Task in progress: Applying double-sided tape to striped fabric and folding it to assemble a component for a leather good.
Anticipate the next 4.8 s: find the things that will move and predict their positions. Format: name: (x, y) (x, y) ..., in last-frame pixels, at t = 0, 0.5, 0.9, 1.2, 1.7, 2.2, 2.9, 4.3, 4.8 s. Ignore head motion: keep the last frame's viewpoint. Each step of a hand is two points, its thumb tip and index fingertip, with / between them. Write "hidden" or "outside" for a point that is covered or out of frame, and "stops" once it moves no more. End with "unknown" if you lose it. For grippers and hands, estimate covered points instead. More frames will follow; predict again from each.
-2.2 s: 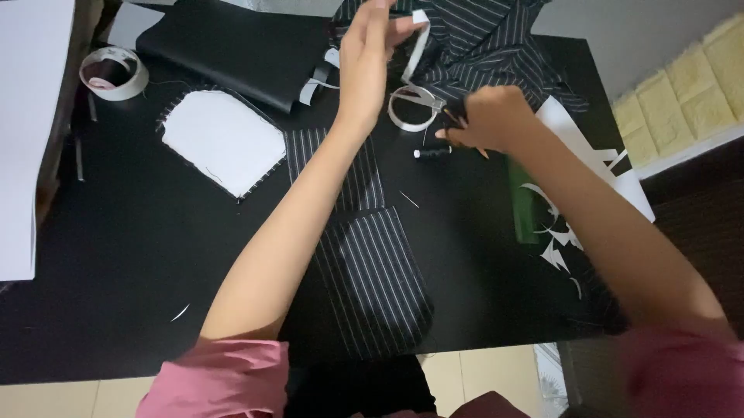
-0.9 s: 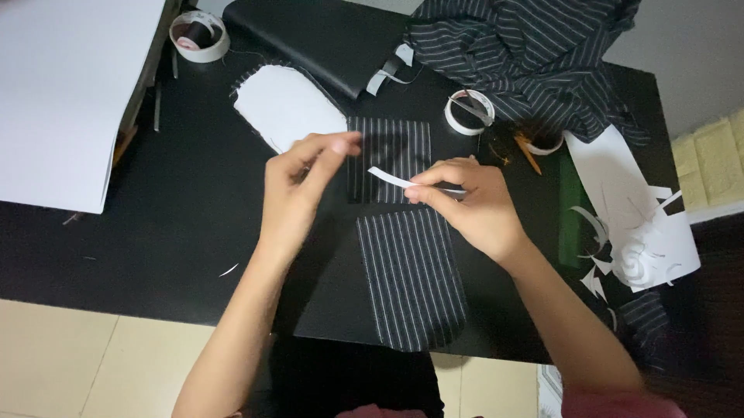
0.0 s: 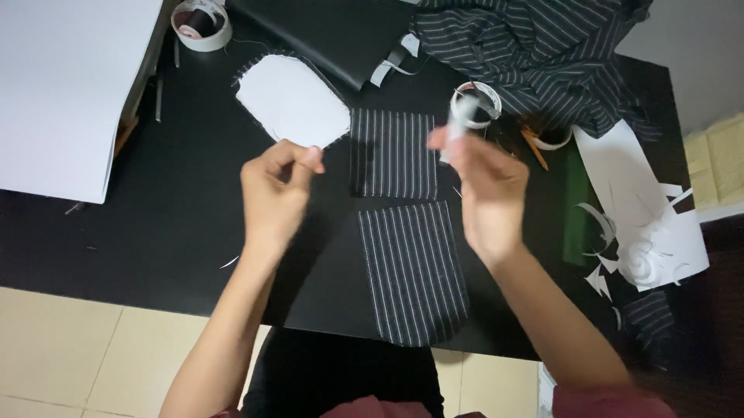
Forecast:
square pinstriped fabric piece: (394, 153) (394, 153) (394, 153) (410, 145) (412, 134) (411, 137) (409, 136) stops
white double-sided tape strip: (458, 125) (485, 131) (423, 143) (462, 134) (403, 161) (393, 175) (390, 176) (399, 177) (400, 170)
left hand: (315, 146)/(322, 170) (123, 177)/(20, 149) (350, 187)/(332, 177) (384, 181)/(373, 179) (377, 169)/(377, 166) (366, 160)/(375, 164) (380, 170)/(376, 166) (381, 175)/(379, 169) (371, 159)/(376, 170)
right hand: (453, 147)/(441, 141) (489, 142)/(503, 91) (424, 140)/(417, 141) (465, 132)/(458, 128) (406, 160)/(405, 164) (396, 176)/(398, 175) (397, 177)/(397, 174) (409, 177)/(409, 167) (419, 169)/(418, 155)

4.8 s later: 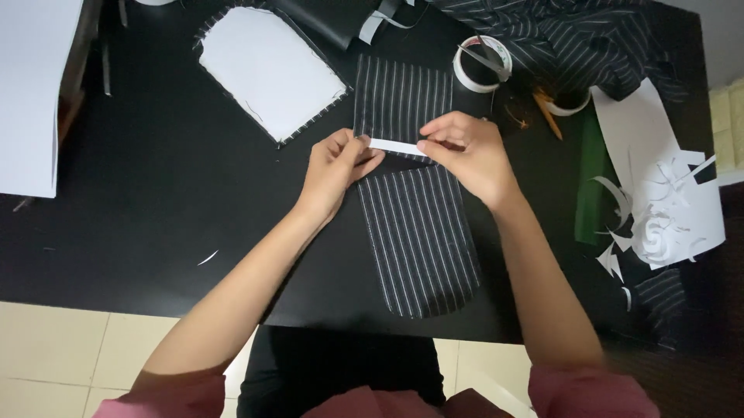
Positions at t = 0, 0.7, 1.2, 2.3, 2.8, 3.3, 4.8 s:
square pinstriped fabric piece: (403, 106) (406, 100) (380, 91) (372, 101) (380, 95) (367, 96) (399, 93)
white double-sided tape strip: (400, 147) (395, 147) (378, 137) (381, 139) (383, 142) (378, 134) (420, 127)
left hand: (366, 136)/(372, 149) (379, 128)/(376, 131) (360, 126)/(358, 133) (374, 137)/(366, 138) (379, 138)/(370, 139) (361, 127)/(360, 131) (385, 140)/(383, 160)
right hand: (421, 146)/(420, 130) (410, 157)/(413, 133) (434, 146)/(436, 128) (431, 133)/(429, 138) (427, 128)/(427, 149) (435, 134)/(432, 131) (415, 123)/(417, 134)

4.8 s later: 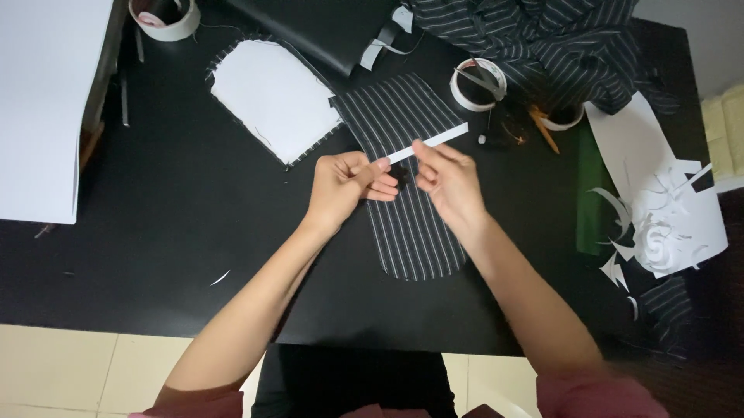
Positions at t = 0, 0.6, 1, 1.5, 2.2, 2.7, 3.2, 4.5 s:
square pinstriped fabric piece: (398, 118) (368, 107) (365, 106) (363, 105) (364, 106) (366, 101) (389, 105) (422, 216)
white double-sided tape strip: (418, 147) (370, 132) (369, 128) (367, 126) (369, 123) (359, 110) (393, 123) hidden
scissors with black and amber handles: (501, 96) (502, 95) (527, 119) (457, 150) (474, 169) (467, 158) stops
left hand: (385, 161)/(384, 179) (321, 127)/(335, 137) (322, 126)/(332, 129) (318, 125)/(328, 127) (315, 124)/(324, 126) (309, 128)/(326, 115) (331, 133)/(348, 123) (406, 143)/(414, 143)
right hand: (414, 143)/(416, 154) (505, 131)/(529, 105) (520, 164)/(549, 154) (480, 176)/(494, 167) (483, 198)/(502, 180) (432, 134)/(452, 104) (468, 100)/(467, 108) (440, 139)/(446, 129)

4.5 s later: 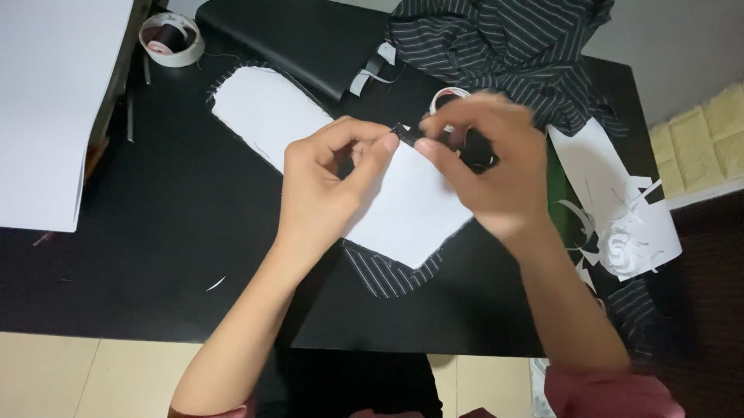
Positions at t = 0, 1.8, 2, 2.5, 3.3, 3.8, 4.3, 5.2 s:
square pinstriped fabric piece: (407, 203) (458, 126) (412, 126) (456, 94) (468, 8) (463, 54) (418, 84) (435, 102)
white double-sided tape strip: hidden (391, 139) (375, 132) (463, 60) (478, 38) (489, 22) (456, 58) (449, 69)
left hand: (393, 141)/(400, 142) (388, 110)/(394, 106) (394, 126)/(391, 103) (408, 88)/(409, 62) (462, 56)/(476, 8) (461, 62)/(462, 9) (448, 64)/outside (440, 73)/(461, 13)
right hand: (420, 140)/(425, 132) (418, 209)/(412, 203) (399, 193)/(410, 166) (539, 32)/(530, 50) (465, 63)/(474, 59) (477, 59)/(471, 59) (461, 59)/(460, 51) (460, 75)/(455, 78)

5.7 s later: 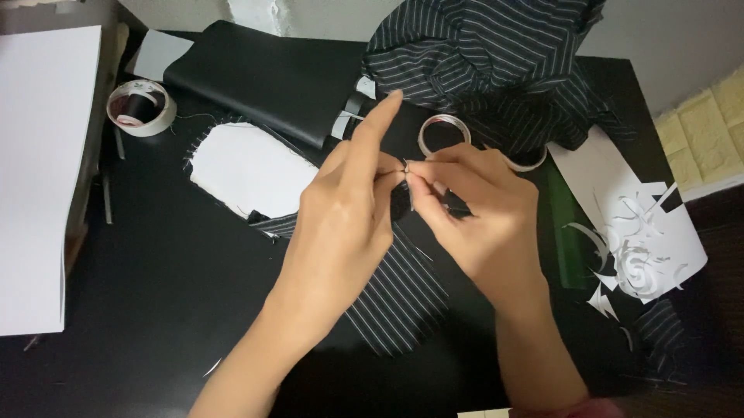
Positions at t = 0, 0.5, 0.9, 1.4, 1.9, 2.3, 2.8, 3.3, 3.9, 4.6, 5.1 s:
square pinstriped fabric piece: (399, 203) (406, 206) (401, 200) (400, 202) (285, 206) (297, 225) (402, 195) (414, 163) (427, 203) (424, 207) (430, 197)
white double-sided tape strip: (407, 168) (411, 166) (405, 157) (410, 166) (407, 166) (416, 170) (429, 175) (407, 110) (407, 160) (388, 168) (429, 149)
left hand: (390, 176)/(397, 101) (393, 169)/(388, 93) (393, 162)/(383, 101) (393, 172)/(402, 109) (393, 166)/(410, 114) (389, 168)/(423, 121) (382, 141)/(374, 83) (321, 114)/(310, 73) (427, 157)/(427, 151) (426, 161)/(430, 155) (431, 165)/(430, 152)
right hand: (417, 172)/(414, 172) (422, 167)/(419, 165) (417, 162)/(417, 163) (428, 164)/(424, 175) (415, 167)/(419, 176) (427, 174)/(425, 183) (438, 150)/(433, 142) (487, 136)/(492, 124) (441, 163)/(436, 152) (443, 168)/(434, 163) (446, 161)/(436, 161)

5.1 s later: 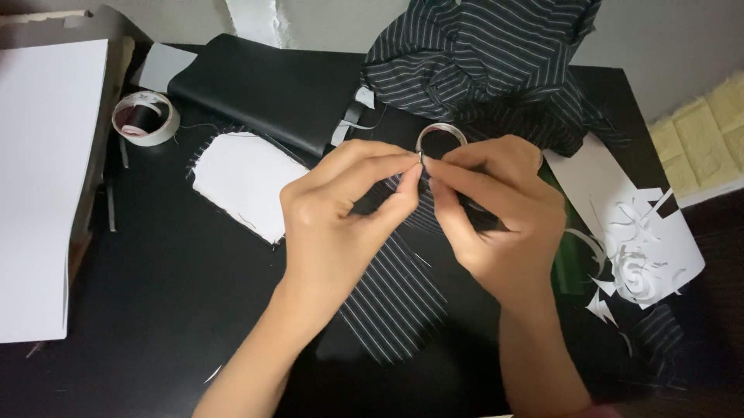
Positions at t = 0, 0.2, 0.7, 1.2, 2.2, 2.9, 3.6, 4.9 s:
square pinstriped fabric piece: (421, 203) (423, 204) (425, 207) (426, 204) (427, 218) (426, 200) (429, 207) (450, 182)
white double-sided tape strip: (420, 157) (417, 158) (403, 172) (403, 175) (391, 176) (413, 158) (413, 167) (145, 269)
left hand: (421, 172)/(419, 159) (421, 165)/(419, 162) (418, 166)/(420, 163) (418, 167)/(417, 171) (411, 166)/(404, 175) (415, 169)/(413, 170) (405, 174)/(407, 183) (57, 307)/(56, 301)
right hand: (436, 169)/(427, 169) (436, 169)/(426, 169) (438, 175)/(429, 170) (435, 174)/(426, 173) (431, 178)/(424, 178) (436, 169)/(425, 171) (432, 181)/(427, 175) (552, 154)/(532, 141)

